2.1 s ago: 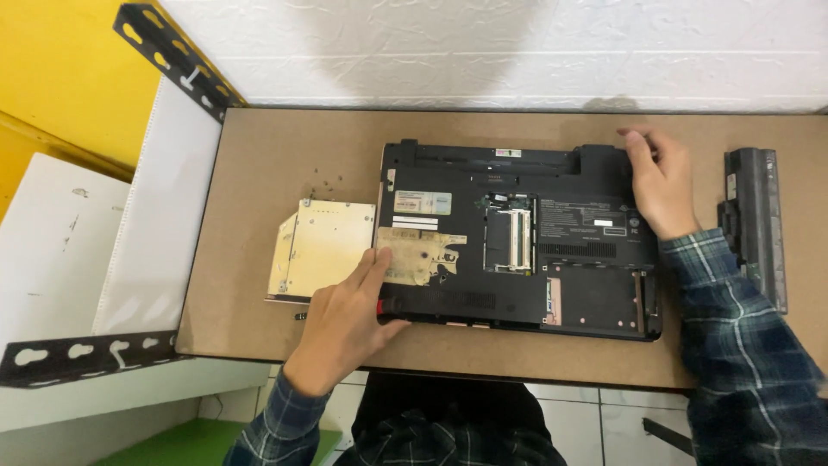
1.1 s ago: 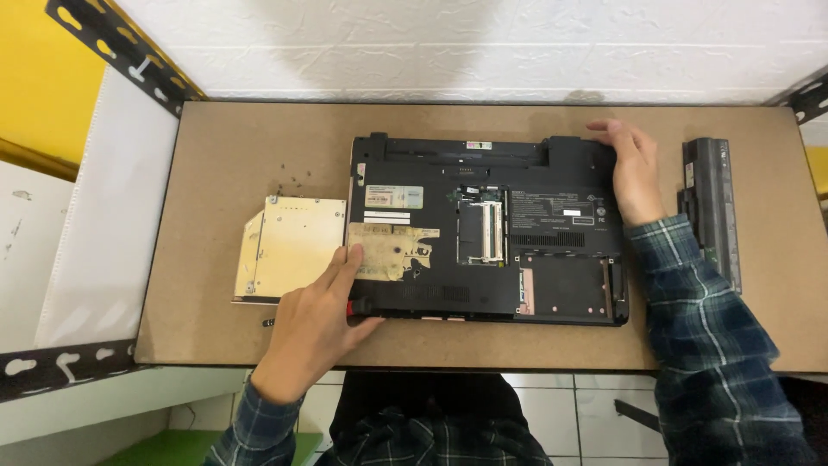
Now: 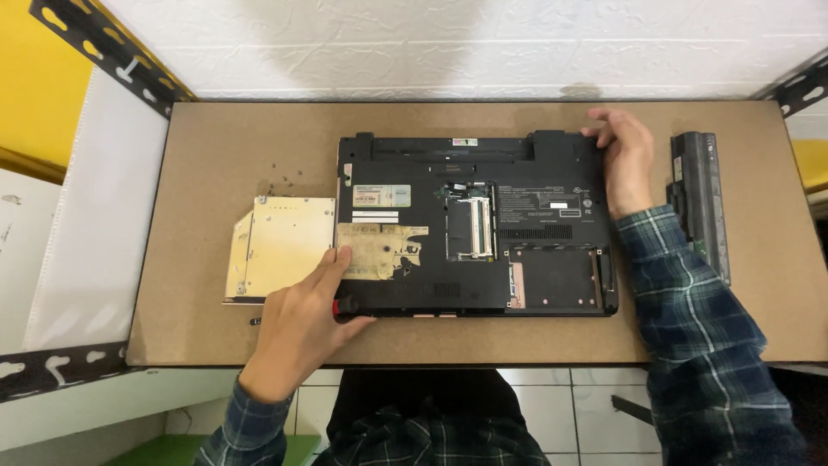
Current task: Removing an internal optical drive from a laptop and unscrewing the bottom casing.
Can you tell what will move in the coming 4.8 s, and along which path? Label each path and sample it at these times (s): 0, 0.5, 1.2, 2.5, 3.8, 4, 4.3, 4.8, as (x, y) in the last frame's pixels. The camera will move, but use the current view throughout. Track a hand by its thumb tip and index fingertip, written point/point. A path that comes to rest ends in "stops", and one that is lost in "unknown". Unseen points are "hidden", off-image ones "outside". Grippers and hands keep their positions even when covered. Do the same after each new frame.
black and pink laptop: (475, 225) (472, 225) (472, 225) (481, 227) (490, 237) stops
red and black screwdriver: (336, 308) (243, 186) (348, 131) (349, 152) (345, 160) (344, 160) (347, 156) (350, 155)
left hand: (372, 321)/(346, 249) (275, 198)/(252, 116) (402, 165)/(417, 145) (375, 197)/(349, 182) (359, 202)/(354, 158) (358, 201)/(364, 158) (360, 204)/(352, 169) (363, 186)/(366, 158)
right hand: (615, 116)/(603, 139) (495, 168)/(475, 149) (414, 179)/(399, 164) (488, 187)/(504, 166) (362, 217)/(383, 136) (363, 223)/(384, 134) (363, 234)/(379, 143) (364, 239)/(378, 141)

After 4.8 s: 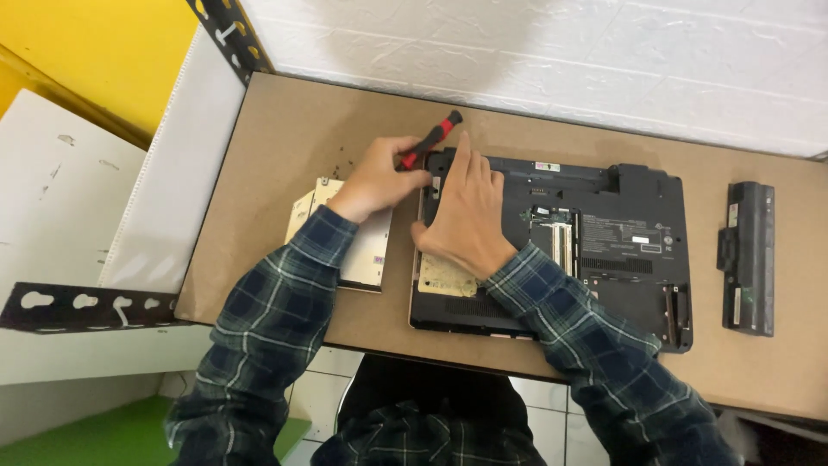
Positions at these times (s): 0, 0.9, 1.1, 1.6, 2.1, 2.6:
red and black screwdriver: (426, 145) (439, 138) (443, 137) (458, 132) (456, 137) (455, 142)
left hand: (433, 177)/(438, 150) (453, 174)/(430, 164) (448, 175)/(428, 162) (456, 177)/(449, 151) (449, 183)/(442, 159) (457, 186)/(447, 160)
right hand: (428, 226)/(461, 135) (430, 223)/(459, 137) (432, 221)/(459, 135) (434, 219)/(461, 138) (427, 209)/(475, 122) (427, 207)/(458, 138)

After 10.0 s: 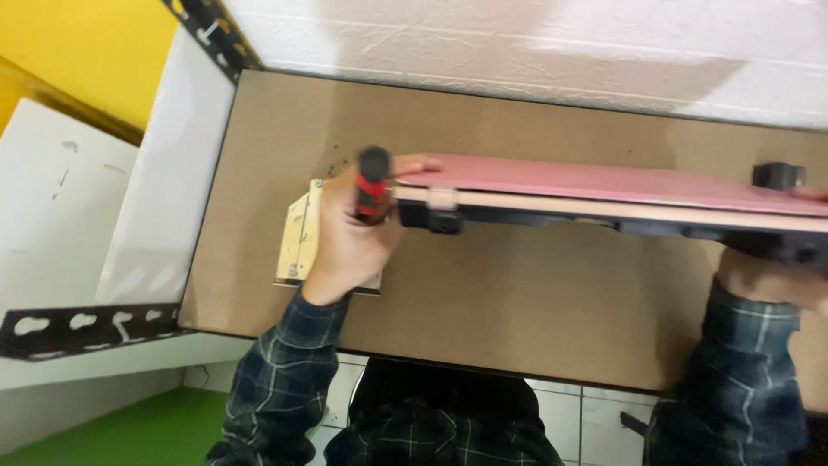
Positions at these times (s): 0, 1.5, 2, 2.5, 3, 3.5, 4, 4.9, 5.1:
black and pink laptop: (615, 203) (647, 193) (624, 188) (623, 190) (621, 195) (631, 201) (596, 207) (563, 226) (567, 226)
red and black screwdriver: (370, 197) (349, 146) (354, 166) (355, 173) (369, 194) (364, 201) (374, 170) (406, 135) (402, 134)
left hand: (396, 214)/(429, 170) (417, 168)/(405, 130) (398, 188)/(407, 144) (409, 184)/(406, 149) (425, 191)/(418, 160) (439, 208)/(413, 151) (425, 167)/(410, 118) (426, 140)/(391, 167) (422, 137)/(393, 165)
right hand: outside/(802, 204) outside (819, 247)/outside (820, 251)/outside outside/(808, 207) unknown

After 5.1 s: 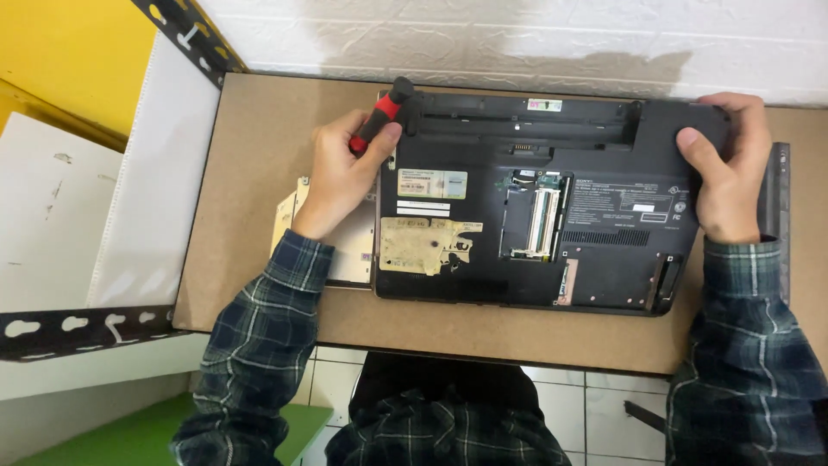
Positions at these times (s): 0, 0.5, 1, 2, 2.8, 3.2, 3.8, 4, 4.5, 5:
black and pink laptop: (541, 205) (530, 218) (524, 217) (523, 211) (529, 222) stops
red and black screwdriver: (375, 123) (406, 132) (405, 239) (408, 274) (373, 280) (395, 296) (402, 296) (407, 299) (390, 283) (375, 270)
left hand: (395, 125)/(369, 154) (415, 141)/(389, 170) (425, 281)/(422, 204) (430, 297)/(389, 226) (378, 291)/(389, 235) (389, 268)/(392, 245) (398, 277)/(400, 249) (411, 279)/(402, 243) (392, 287)/(399, 231) (351, 293)/(373, 201)
right hand: (684, 132)/(704, 104) (639, 132)/(645, 127) (633, 218)/(645, 164) (585, 292)/(595, 295) (628, 293)/(625, 295) (646, 295)/(613, 282) (588, 280)/(524, 285) (542, 287)/(514, 271) (525, 293)/(514, 282) (486, 312)/(480, 273)

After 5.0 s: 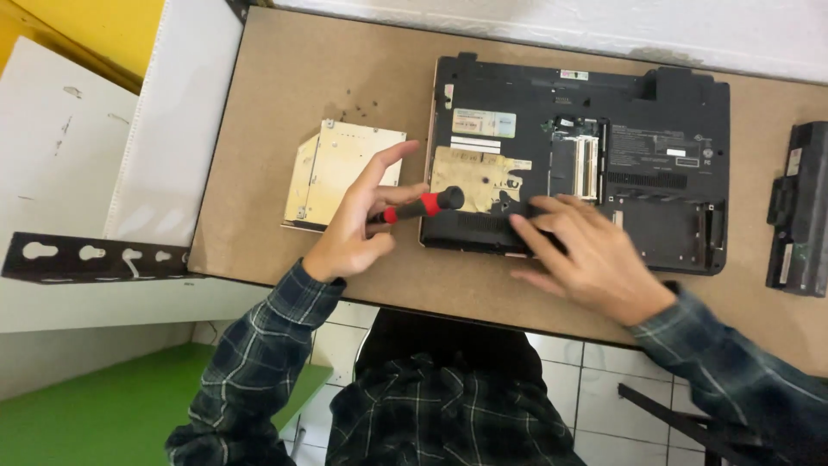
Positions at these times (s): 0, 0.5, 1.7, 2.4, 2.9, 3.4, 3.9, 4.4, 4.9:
red and black screwdriver: (411, 210) (406, 205) (354, 194) (406, 239) (446, 225) (426, 224) (436, 218) (438, 219) (434, 210)
left hand: (383, 233)/(416, 133) (393, 246)/(426, 154) (394, 207)/(407, 207) (435, 237)/(428, 232) (444, 233)/(434, 225) (436, 237)/(444, 228) (443, 227)/(449, 215) (441, 230)/(457, 216) (456, 236)/(466, 178)
right hand: (518, 268)/(517, 225) (484, 256)/(482, 224) (485, 247)/(479, 245) (495, 249)/(479, 246) (471, 278)/(472, 187) (446, 185)/(404, 201) (459, 189)/(402, 188) (462, 191)/(400, 197) (453, 183)/(407, 198)

